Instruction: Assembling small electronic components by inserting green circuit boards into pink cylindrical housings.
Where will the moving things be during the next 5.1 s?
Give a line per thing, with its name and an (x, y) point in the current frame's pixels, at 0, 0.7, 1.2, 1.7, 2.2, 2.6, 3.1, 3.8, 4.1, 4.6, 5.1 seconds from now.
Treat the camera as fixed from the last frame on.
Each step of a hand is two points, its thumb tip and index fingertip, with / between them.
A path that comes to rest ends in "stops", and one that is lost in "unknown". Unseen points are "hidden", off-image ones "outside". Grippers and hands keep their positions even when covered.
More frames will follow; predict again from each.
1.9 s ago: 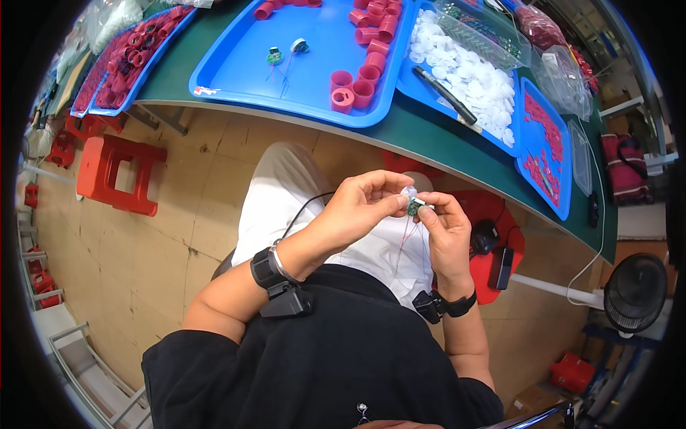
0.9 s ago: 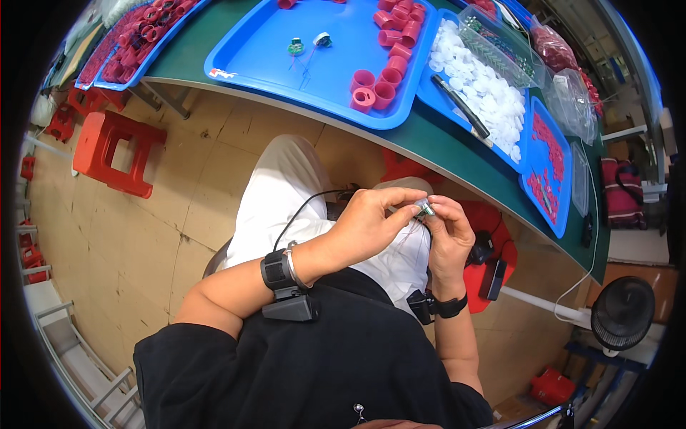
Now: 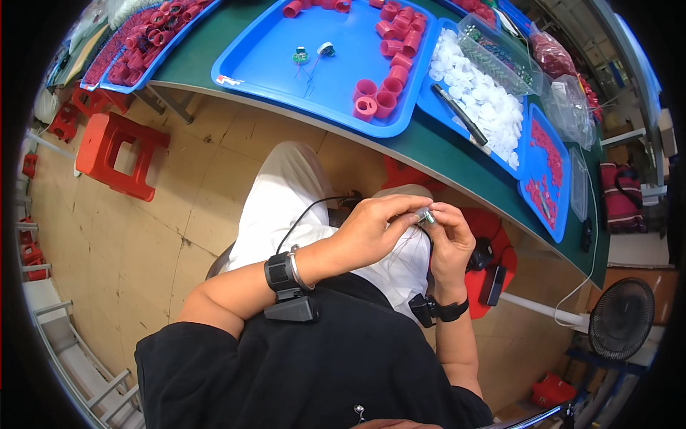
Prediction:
green circuit board with wires: (426, 218) (421, 216) (421, 226) (416, 231) (419, 224) (420, 217) (414, 219) (328, 21) (325, 39) stops
round silver reflector: (422, 213) (419, 213) (424, 223) (416, 223) (417, 221) (415, 218) (413, 216) (348, 75) (325, 36) stops
left hand: (417, 218)/(427, 199) (419, 222)/(423, 212) (415, 222)/(427, 218) (411, 213)/(420, 219) (414, 210)/(421, 214) (414, 218)/(416, 212) (411, 219)/(415, 210) (327, 26)/(331, 15) (409, 54)/(420, 44) (462, 80)/(467, 75) (421, 211)/(427, 199)
right hand: (428, 222)/(433, 215) (426, 220)/(431, 215) (426, 226)/(435, 221) (419, 234)/(427, 230) (419, 229)/(427, 224) (419, 222)/(425, 218) (419, 228)/(424, 219) (453, 223)/(455, 211) (445, 221)/(449, 212) (453, 223)/(456, 213) (445, 228)/(448, 216)

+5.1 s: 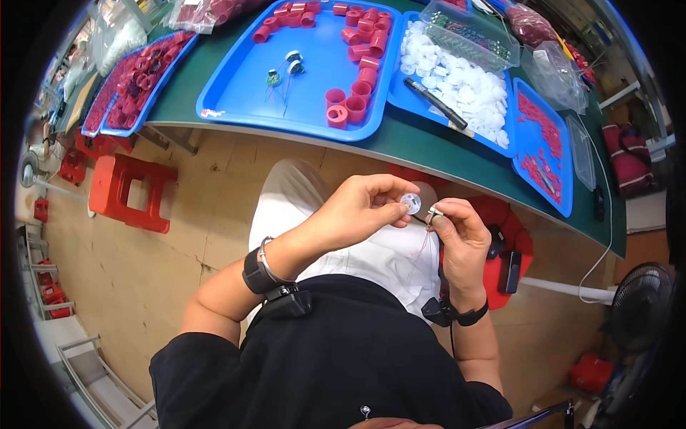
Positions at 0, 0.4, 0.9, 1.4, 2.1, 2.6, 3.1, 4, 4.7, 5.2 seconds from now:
green circuit board with wires: (433, 214) (419, 215) (421, 214) (416, 211) (436, 206) (425, 205) (417, 215) hidden hidden hidden
round silver reflector: (409, 203) (412, 209) (414, 209) (411, 207) (435, 202) (424, 202) (415, 212) hidden hidden hidden
pink cylindrical housing: (336, 98) (336, 98) (336, 98) (336, 98) (336, 98) (339, 95) (385, 205) (411, 227) (417, 230) (412, 232)
left hand: (407, 207)/(414, 194) (409, 216)/(412, 204) (410, 216)/(415, 207) (407, 217)/(412, 201) (410, 225)/(432, 195) (336, 102)/(341, 89) (382, 216)/(397, 188) (423, 247)/(405, 210) (418, 249)/(415, 211) (411, 247)/(413, 214)
right hand: (436, 219)/(437, 207) (423, 220)/(425, 211) (424, 218)/(431, 210) (417, 218)/(423, 210) (440, 208)/(438, 199) (437, 209)/(436, 200) (430, 218)/(429, 208) (418, 229)/(416, 211) (424, 229)/(422, 209) (428, 232)/(418, 205)

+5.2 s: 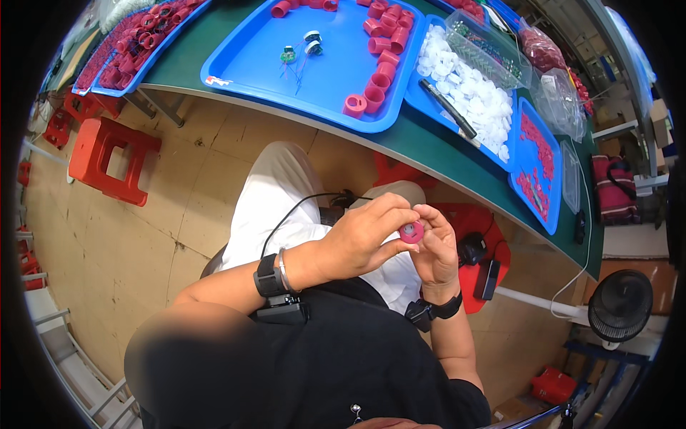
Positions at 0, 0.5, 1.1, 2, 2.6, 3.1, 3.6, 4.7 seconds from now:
pink cylindrical housing: (411, 232) (408, 225) (396, 210) (400, 224) (399, 224) (401, 224) (393, 229) (393, 217)
tiny pink button: hidden hidden hidden (426, 227) (410, 222) (412, 218) hidden hidden
left hand: (408, 247)/(417, 214) (411, 242)/(415, 212) (402, 228)/(406, 200) (395, 214)/(407, 208) (393, 215)/(407, 210) (394, 215)/(407, 209) (392, 223)/(402, 215) (390, 220)/(397, 207)
right hand: (427, 234)/(420, 206) (422, 225)/(414, 197) (526, 183)/(524, 175) (437, 224)/(435, 218) (415, 225)/(412, 222) (417, 223)/(418, 215) (412, 225)/(393, 215) (404, 222)/(405, 222)

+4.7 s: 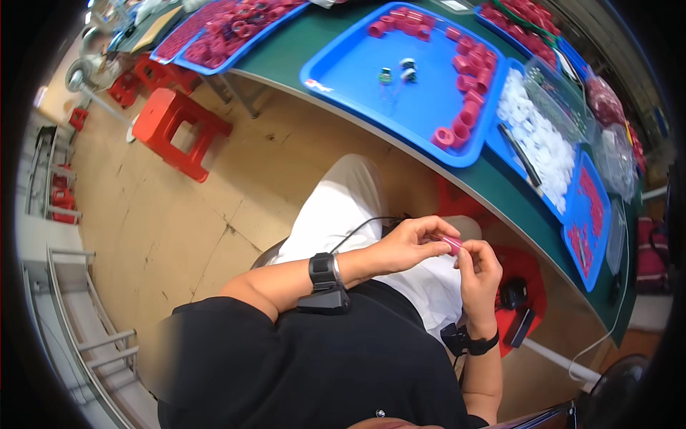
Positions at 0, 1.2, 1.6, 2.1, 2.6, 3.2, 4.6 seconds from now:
circuit board with silver reflector: (408, 75) (408, 75) (408, 75) (434, 89) (486, 215) (470, 226) hidden
pink cylindrical housing: (443, 137) (443, 137) (443, 137) (443, 137) (443, 137) (443, 137) (458, 267)
left hand: (449, 247)/(457, 235) (184, 22)/(190, 26) (342, 17)/(344, 12) (432, 90)/(445, 79) (464, 227)/(491, 217) (446, 121)/(448, 115) (451, 276)/(475, 255)
right hand: (461, 251)/(462, 252) (491, 236)/(487, 236) (489, 226)/(485, 221) (480, 214)/(476, 206) (494, 223)/(482, 216) (478, 239)/(474, 232) (462, 263)/(451, 261)

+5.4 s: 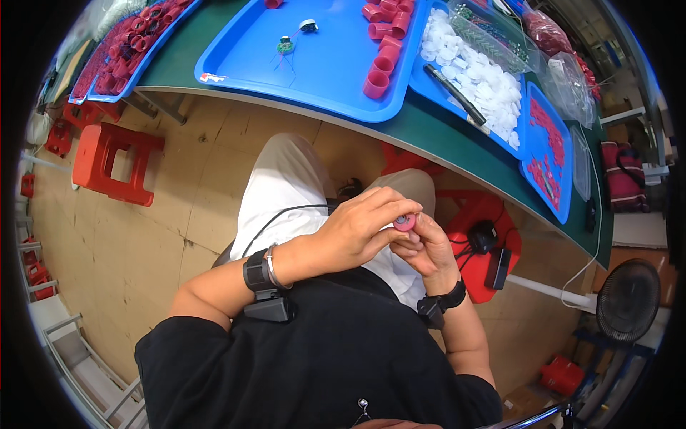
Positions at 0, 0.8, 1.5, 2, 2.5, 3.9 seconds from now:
pink cylindrical housing: (404, 221) (389, 208) (394, 217) (398, 220) (393, 221) (389, 218)
tiny pink button: hidden hidden (547, 164) (410, 218) (408, 218) (397, 216)
left hand: (398, 232)/(419, 206) (392, 226)/(403, 196) (390, 223)/(401, 206) (397, 232)/(409, 205) (391, 212)/(404, 209) (379, 198)/(389, 215)
right hand: (420, 211)/(405, 221) (540, 165)/(539, 158) (551, 165)/(550, 159) (416, 221)/(413, 216) (414, 221)/(412, 219) (401, 218)/(399, 216)

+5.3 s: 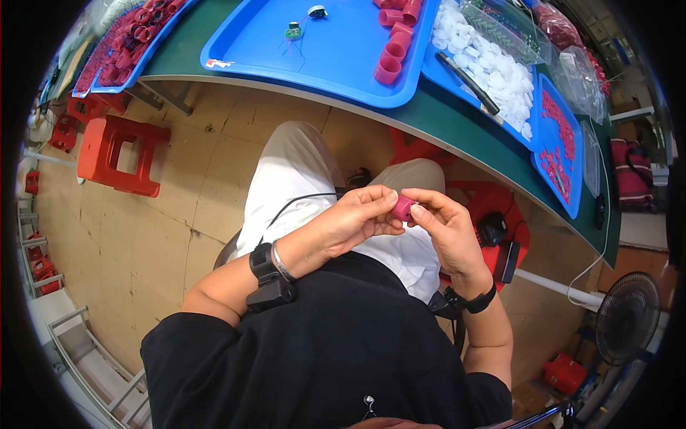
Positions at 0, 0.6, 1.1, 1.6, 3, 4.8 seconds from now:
green circuit board with wires: (317, 13) (317, 13) (317, 13) (317, 13) (317, 13) (427, 200)
round silver reflector: (316, 10) (316, 10) (316, 10) (316, 10) (316, 10) (423, 192)
pink cylindrical housing: (404, 208) (399, 221) (397, 201) (401, 203) hidden hidden
pink cylindrical housing: (388, 70) (388, 70) (388, 70) (388, 70) (388, 70) (415, 196)
left hand: (392, 190)/(401, 203) (394, 203)/(398, 216) (386, 181)/(398, 198) (396, 205)/(398, 206) outside (407, 213)/(425, 182)
right hand: (415, 207)/(404, 194) (407, 217)/(395, 205) (419, 198)/(408, 187) (410, 206)/(406, 208) (456, 173)/(449, 168) (438, 204)/(433, 200)

